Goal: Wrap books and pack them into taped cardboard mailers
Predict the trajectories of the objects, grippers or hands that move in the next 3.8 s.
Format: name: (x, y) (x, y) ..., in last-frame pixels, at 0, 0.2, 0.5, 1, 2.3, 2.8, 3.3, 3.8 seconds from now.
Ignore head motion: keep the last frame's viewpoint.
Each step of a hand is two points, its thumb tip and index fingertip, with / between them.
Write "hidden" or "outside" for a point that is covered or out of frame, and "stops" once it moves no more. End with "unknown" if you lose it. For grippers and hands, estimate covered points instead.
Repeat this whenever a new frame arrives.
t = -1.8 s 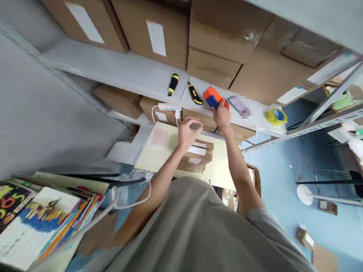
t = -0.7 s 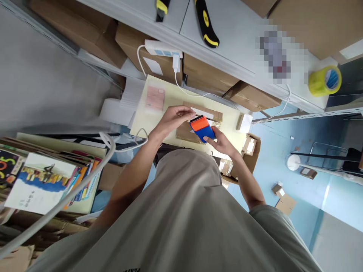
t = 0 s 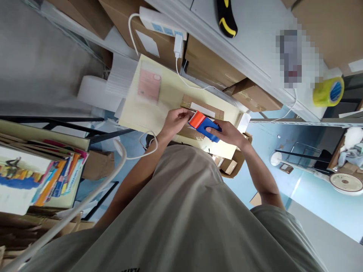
orange and blue tape dispenser: (205, 126) (216, 125) (212, 113) (205, 116) (244, 133) (229, 130) (258, 88) (262, 32)
small cardboard mailer box with white label: (200, 121) (200, 121) (200, 121) (200, 121) (203, 124) (202, 124) (211, 131) (205, 126)
left hand: (196, 113)/(193, 116) (180, 104)/(176, 109) (173, 98)/(171, 102) (176, 106)/(173, 110) (194, 107)/(193, 104) (194, 107)/(193, 103) (233, 106)/(235, 75) (206, 102)/(198, 81)
right hand: (205, 129)/(213, 133) (213, 126)/(222, 132) (209, 114)/(222, 119) (201, 117)/(211, 124) (238, 133)/(248, 138) (223, 132)/(226, 132) (251, 101)/(258, 91) (254, 66)/(269, 44)

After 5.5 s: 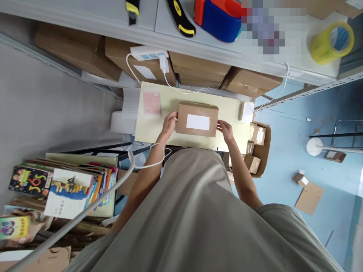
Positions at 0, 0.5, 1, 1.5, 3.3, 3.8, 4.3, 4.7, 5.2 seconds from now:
pink book in translucent wrap: (151, 103) (151, 103) (151, 103) (151, 103) (148, 99) (151, 102) (153, 107) (147, 106) (197, 107)
left hand: (176, 117)/(178, 113) (172, 116)/(176, 122) (197, 134)/(195, 116) (185, 127)/(177, 110) (150, 106)/(150, 107) (154, 118)/(158, 116) (151, 108)/(146, 108) (143, 108)/(147, 107) (185, 123)/(188, 115)
right hand: (221, 120)/(216, 122) (224, 119)/(214, 126) (203, 125)/(212, 111) (223, 126)/(224, 116) unknown

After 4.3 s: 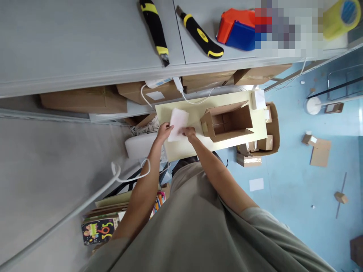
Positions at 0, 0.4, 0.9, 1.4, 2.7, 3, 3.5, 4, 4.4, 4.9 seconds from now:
orange and blue tape dispenser: (241, 29) (241, 29) (241, 29) (241, 29) (241, 29) (241, 29) (241, 29) (241, 29) (236, 27) (247, 107)
pink book in translucent wrap: (178, 124) (192, 128) (232, 114) (222, 125) hidden hidden hidden hidden hidden hidden
left hand: (174, 125)/(170, 127) (186, 131)/(182, 128) (219, 130)/(219, 122) (210, 132)/(209, 124) (212, 129)/(209, 112) (213, 127)/(210, 114) (209, 124)/(210, 123) (208, 120)/(211, 118) (235, 59)/(241, 55) (244, 120)/(237, 120)

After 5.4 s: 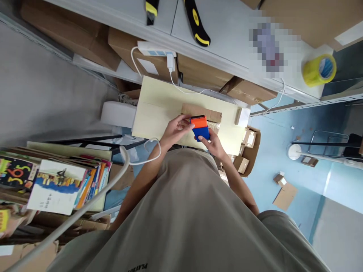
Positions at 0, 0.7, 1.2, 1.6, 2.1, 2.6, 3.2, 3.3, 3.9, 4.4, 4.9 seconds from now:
orange and blue tape dispenser: (200, 128) (197, 135) (212, 128) (207, 119) (206, 121) (205, 121) (235, 127) (232, 128) (223, 119) (231, 125) (208, 145)
small cardboard mailer box with white label: (202, 117) (202, 117) (202, 117) (202, 117) (202, 117) (198, 119) (198, 121) (197, 121) (199, 119) (201, 108) (192, 115)
left hand: (195, 126)/(194, 118) (190, 124)/(187, 126) (175, 110)/(172, 114) (173, 107)/(170, 111) (183, 114)/(180, 117) (185, 111)/(182, 113) (181, 112)/(177, 113) (180, 112)/(177, 112) (181, 110)/(179, 114) (187, 119)/(180, 116) (188, 141)/(181, 132)
right hand: (198, 136)/(199, 133) (195, 143)/(202, 141) (205, 131)/(220, 134) (200, 121)/(214, 123) (200, 123)/(212, 125) (200, 125)/(211, 124) (229, 128)/(238, 132) (226, 129)/(234, 133) (226, 118)/(223, 126) (234, 127)/(224, 128) (206, 150)/(208, 148)

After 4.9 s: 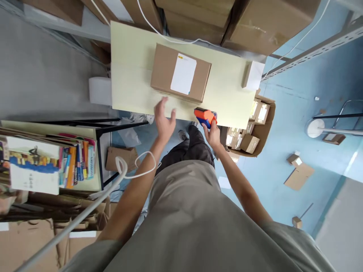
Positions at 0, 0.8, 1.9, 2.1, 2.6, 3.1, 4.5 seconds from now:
orange and blue tape dispenser: (206, 117) (206, 135) (226, 118) (226, 115) (226, 115) (216, 123) (200, 104)
small cardboard mailer box with white label: (181, 73) (181, 73) (181, 73) (181, 73) (181, 73) (176, 72) (189, 75)
left hand: (176, 109)/(167, 97) (190, 142)/(193, 137) (184, 106)/(183, 106) (184, 102)/(183, 102) (183, 98)/(183, 99) (186, 91)/(173, 84) (174, 82)/(169, 69)
right hand: (203, 122)/(207, 121) (202, 144)/(206, 138) (223, 124)/(229, 120) (222, 121)/(229, 117) (222, 119)/(228, 117) (211, 129)/(216, 126) (209, 105)/(203, 104)

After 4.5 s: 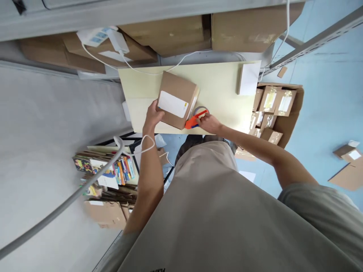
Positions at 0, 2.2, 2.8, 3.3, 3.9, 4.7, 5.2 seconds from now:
orange and blue tape dispenser: (196, 118) hidden (185, 70) outside outside stops
small cardboard mailer box with white label: (177, 100) (174, 105) (140, 125) (140, 125) (170, 109) (180, 107) (202, 116)
left hand: (166, 109)/(162, 97) (200, 118)/(203, 105) (183, 101)/(177, 81) outside (184, 103)/(177, 85) (175, 77)/(169, 77) (184, 114)/(181, 116)

